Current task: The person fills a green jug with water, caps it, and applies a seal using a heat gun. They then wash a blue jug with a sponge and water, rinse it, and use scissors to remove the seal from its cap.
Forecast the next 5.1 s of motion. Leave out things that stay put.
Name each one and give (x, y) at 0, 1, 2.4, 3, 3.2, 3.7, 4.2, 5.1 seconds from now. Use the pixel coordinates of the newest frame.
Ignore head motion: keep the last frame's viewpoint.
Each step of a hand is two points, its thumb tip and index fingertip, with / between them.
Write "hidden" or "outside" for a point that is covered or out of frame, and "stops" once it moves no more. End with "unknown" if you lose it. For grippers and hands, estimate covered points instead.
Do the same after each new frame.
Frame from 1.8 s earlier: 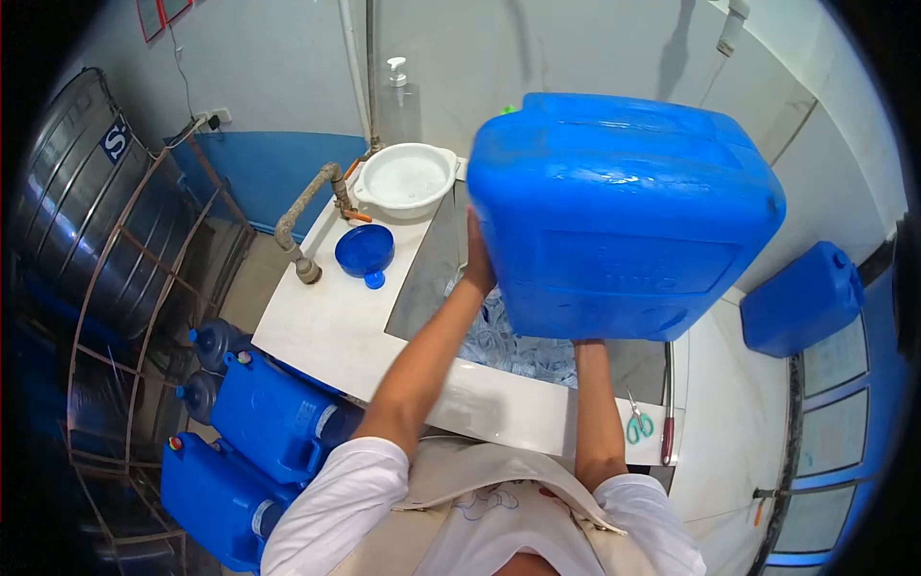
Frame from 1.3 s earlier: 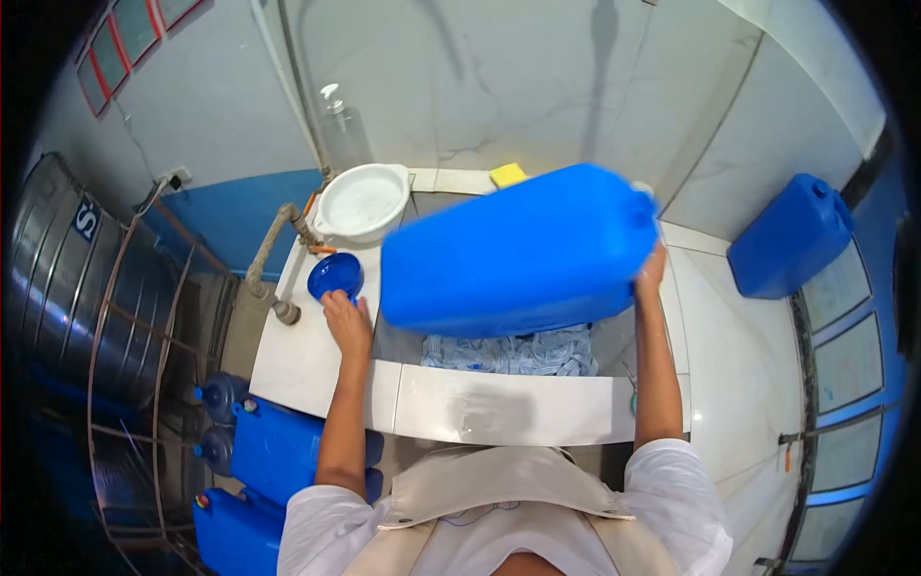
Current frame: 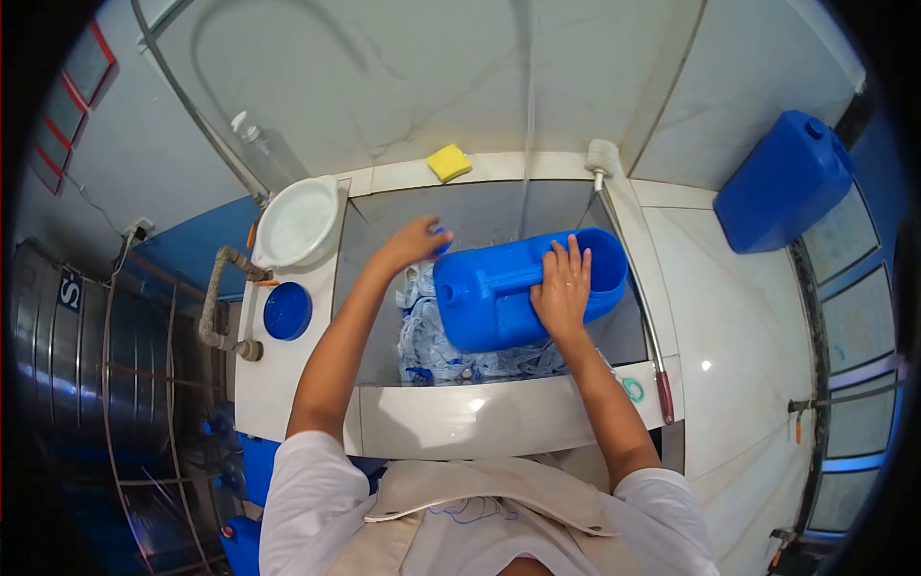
blue plastic jug: (521, 292) (496, 304) (471, 322) (471, 322) (457, 331) (469, 313) (493, 303) (661, 170)
large round blue lid: (288, 310) (288, 310) (523, 217) (512, 193) (515, 194) (585, 212) (550, 259) (827, 98)
small blue screw cap: (439, 235) (401, 318) (725, 67) stops
left hand: (453, 232)/(446, 230) (431, 293)/(428, 297) (521, 178)/(527, 181) (418, 257)/(424, 238) (382, 357)/(391, 334) (463, 315)/(448, 295) (500, 307)/(487, 287) (773, 126)/(713, 67)
right hand: (545, 277)/(550, 255) (519, 280)/(520, 261) (511, 158)/(506, 165) (515, 232)/(499, 218) (516, 235)/(499, 222) (603, 184)/(602, 185) (530, 265)/(538, 226) (626, 341)/(699, 315)

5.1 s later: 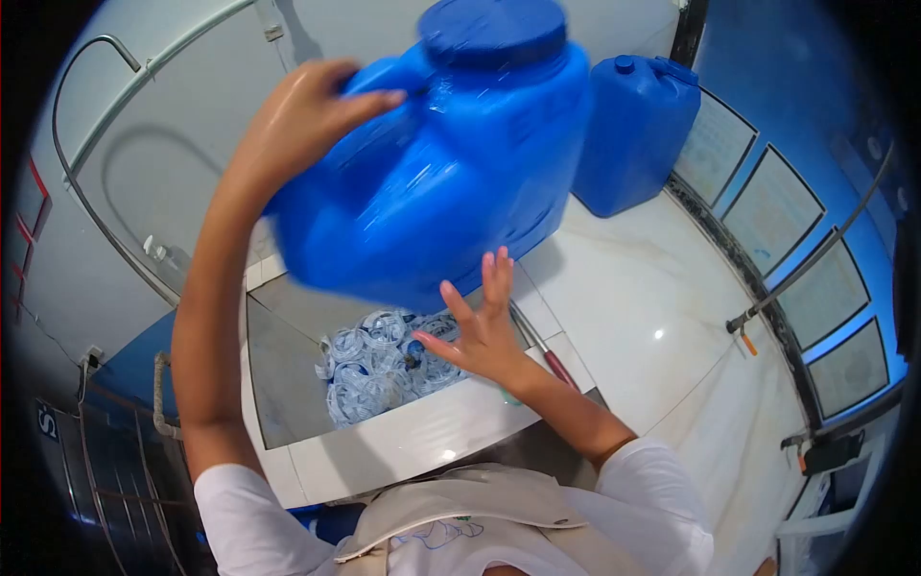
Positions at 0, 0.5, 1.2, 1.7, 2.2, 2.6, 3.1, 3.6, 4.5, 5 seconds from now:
blue plastic jug: (432, 180) (566, 158) (539, 147) stops
large round blue lid: (492, 29) (611, 61) (598, 60) stops
blue plastic jug: (244, 541) (244, 541) (244, 541) (259, 573) (266, 559) (170, 565) (92, 414) (340, 336) (396, 344) (395, 348)
large round blue lid: hidden hidden (298, 530) (301, 549) (308, 532) (129, 530) hidden (370, 276) (452, 309) (456, 326)
small blue screw cap: hidden hidden hidden hidden hidden hidden (186, 528) (273, 364) hidden hidden
teal-handled scissors: (509, 396) (509, 396) (509, 396) (509, 396) (509, 396) (509, 396) (509, 396) (509, 396) (497, 385) (437, 416)
printed plastic lid seal: hidden hidden (281, 538) (289, 543) (303, 533) (145, 536) hidden (378, 308) (431, 321) (437, 334)
left hand: (397, 103)/(362, 93) (579, 70)/(550, 60) (346, 343)/(342, 331) (289, 550)/(290, 551) (320, 559)/(313, 559) (151, 567)/(138, 561) unknown
right hand: (425, 327)/(444, 278) (497, 214)/(563, 176) (413, 242)/(448, 202) (297, 430)/(322, 424) (294, 427)/(323, 422) (297, 428)/(326, 427) (318, 400)/(321, 401) (431, 228)/(423, 230) (493, 391)/(489, 381) (384, 357)/(394, 354)

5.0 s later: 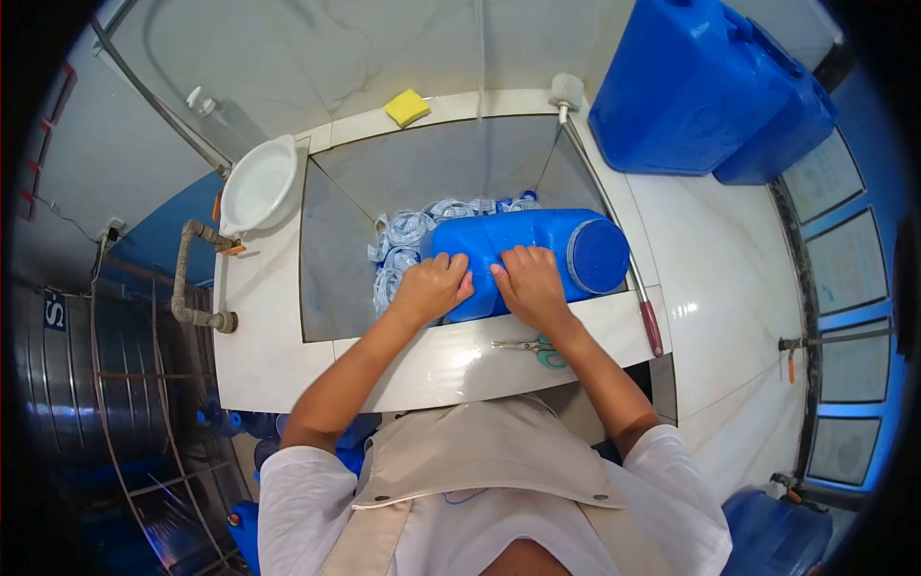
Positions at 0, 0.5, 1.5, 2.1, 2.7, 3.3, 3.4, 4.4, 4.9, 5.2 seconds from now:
small blue screw cap: hidden (454, 277) (452, 275) (437, 274) (416, 252) (408, 265) (406, 265) (425, 283) (420, 282) (425, 275)
teal-handled scissors: (537, 347) (537, 347) (537, 341) (508, 299) (477, 303) (468, 301) (468, 302) (455, 304) (455, 264) (451, 262)
left hand: (469, 273)/(454, 270) (438, 262)/(432, 279) (469, 281)/(449, 262) (430, 245)/(433, 259) (437, 255)/(422, 243) (428, 270)/(415, 265) (428, 272)/(415, 267) (438, 289)/(429, 275) (436, 295)/(430, 277) (440, 286)/(429, 269)
right hand: (495, 265)/(506, 263) (507, 269)/(507, 254) (556, 350)/(557, 331) (502, 317)/(499, 315) (493, 289)/(480, 340) (486, 281)/(469, 337) (484, 282)/(466, 339) (455, 302)/(458, 339) (437, 281)/(448, 258) (447, 269)/(458, 252)

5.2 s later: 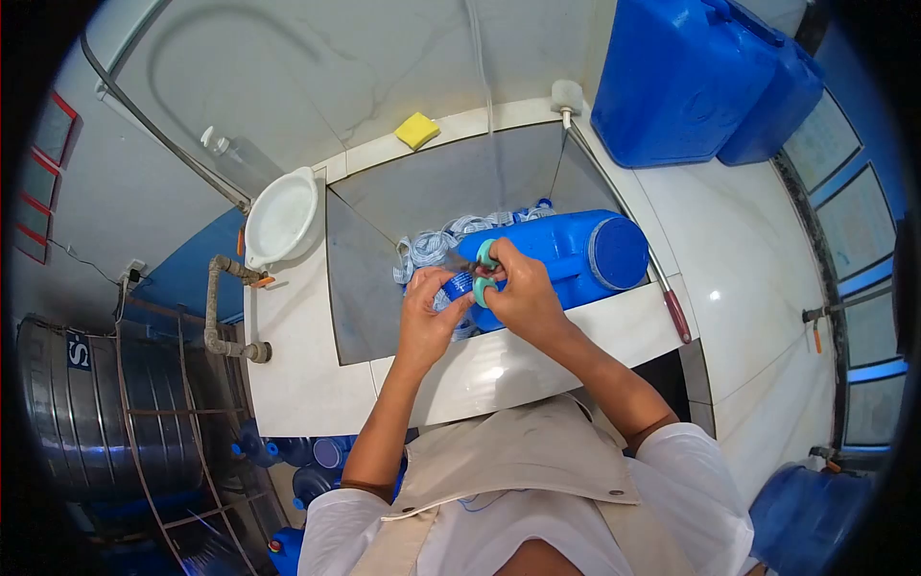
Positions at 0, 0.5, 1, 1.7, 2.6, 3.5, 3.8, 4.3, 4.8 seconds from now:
blue plastic jug: (547, 264) (547, 264) (547, 264) (485, 281) (436, 294) (433, 290) stops
large round blue lid: (619, 252) (619, 252) (619, 252) (551, 266) (443, 301) (437, 297) stops
small blue screw cap: (458, 285) (449, 268) (405, 268) (509, 370) stops
teal-handled scissors: (482, 269) (494, 235) (507, 234) (586, 221) (434, 247) (423, 295) (407, 299) (420, 247) (405, 245)
printed plastic lid seal: (591, 255) (591, 255) (591, 255) (525, 242) (470, 296) (449, 266) (458, 272) (464, 304) (469, 306)
left hand: (472, 295)/(460, 280) (438, 261)/(447, 262) (393, 255)/(407, 265) (520, 285)/(523, 269) (417, 277)/(417, 262) (432, 265)/(432, 257) (432, 265)/(432, 258) (435, 265)/(437, 258) (436, 252)/(443, 247)
right hand: (478, 277)/(487, 260) (485, 243)/(496, 236) (500, 234)/(507, 219) (576, 210)/(566, 219) (437, 244)/(440, 243) (467, 278)/(443, 321) (439, 286)/(426, 326) (439, 256)/(454, 238) (437, 261)/(447, 244)

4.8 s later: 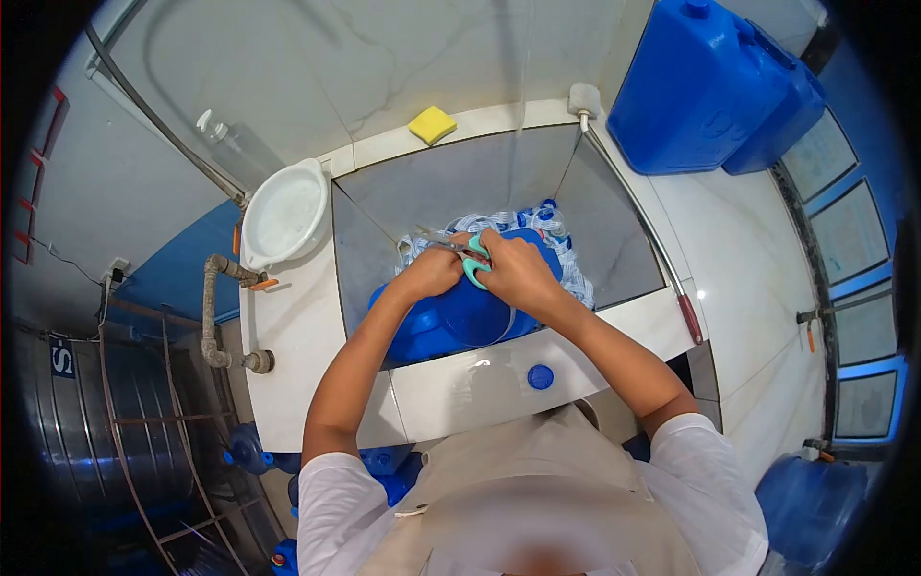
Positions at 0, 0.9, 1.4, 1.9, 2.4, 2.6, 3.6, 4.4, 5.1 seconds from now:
blue plastic jug: (463, 298) (459, 301) (478, 299) (487, 296) (481, 295) (479, 291) (461, 288) (512, 250) (500, 235)
large round blue lid: (475, 308) (474, 307) (482, 307) (488, 309) (484, 308) (483, 305) (477, 281) (578, 198) (560, 206)
teal-handled scissors: (466, 252) (476, 246) (511, 239) (631, 331) stops
printed plastic lid seal: (511, 314) (512, 310) (512, 299) (516, 301) (517, 305) (515, 302) (513, 284) hidden hidden
left hand: (470, 255)/(476, 251) (440, 343)/(438, 347) (450, 228)/(446, 211) (494, 276)/(500, 271) (501, 267)/(497, 264) (501, 266)/(497, 261) (447, 305)/(428, 284) (532, 234)/(527, 217) (505, 209)/(508, 193)
right hand: (477, 267)/(486, 248) (485, 262)/(493, 249) (494, 257)/(499, 250) (640, 343)/(646, 320) (517, 279)/(529, 282) (500, 274)/(507, 279) (504, 244)/(510, 246) (547, 186)/(575, 156) (543, 233)/(534, 190)

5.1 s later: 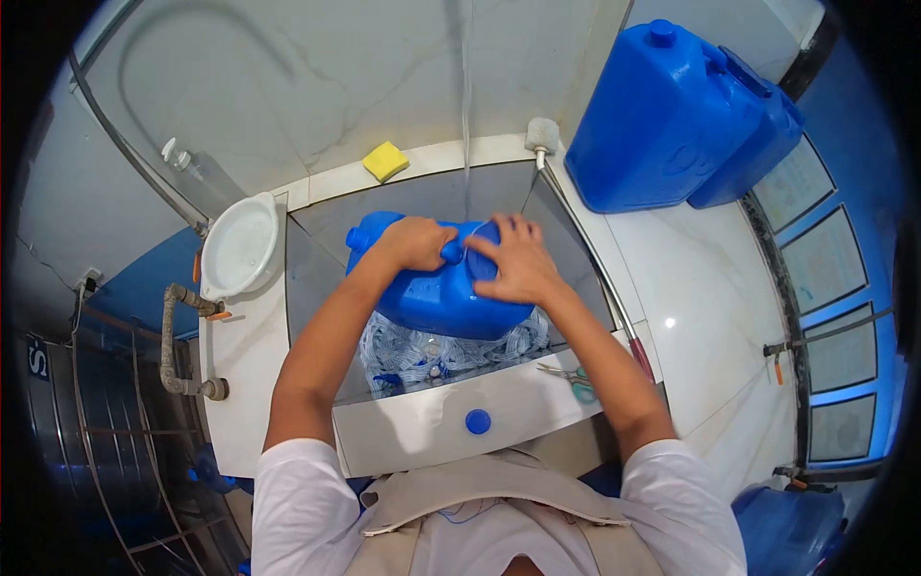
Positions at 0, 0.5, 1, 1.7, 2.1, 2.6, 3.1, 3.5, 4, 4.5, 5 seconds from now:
blue plastic jug: (443, 278) (460, 286) (466, 285) (457, 288) (417, 322) (414, 338) stops
large round blue lid: (497, 255) (521, 271) (536, 279) (520, 289) (490, 264) (437, 250) (414, 223) (338, 222) (376, 210) (299, 273) (245, 354)
yellow sponge: (384, 161) (384, 161) (384, 161) (384, 161) (384, 161) (384, 161) (384, 161) (374, 158) (383, 186) (336, 251) (250, 266)
printed plastic lid seal: hidden (501, 282) (514, 288) (493, 296) (481, 246) (423, 216) (380, 215) hidden hidden hidden hidden
left hand: (444, 255)/(448, 238) (466, 276)/(463, 267) (479, 283)/(477, 274) (461, 297)/(458, 283) (387, 349)/(380, 331) (421, 221)/(441, 230) (397, 209)/(389, 217) (311, 218)/(329, 212) (347, 207)/(371, 195) (285, 273)/(304, 262) (327, 371)/(307, 339)
right hand: (479, 282)/(472, 237) (526, 313)/(492, 263) (538, 307)/(502, 264) (523, 317)/(493, 261) (486, 285)/(482, 200) (432, 287)/(436, 196) (417, 187)/(422, 177) (359, 171)/(367, 148) (368, 191)/(369, 183) (326, 262)/(337, 237) (262, 270)/(260, 265)

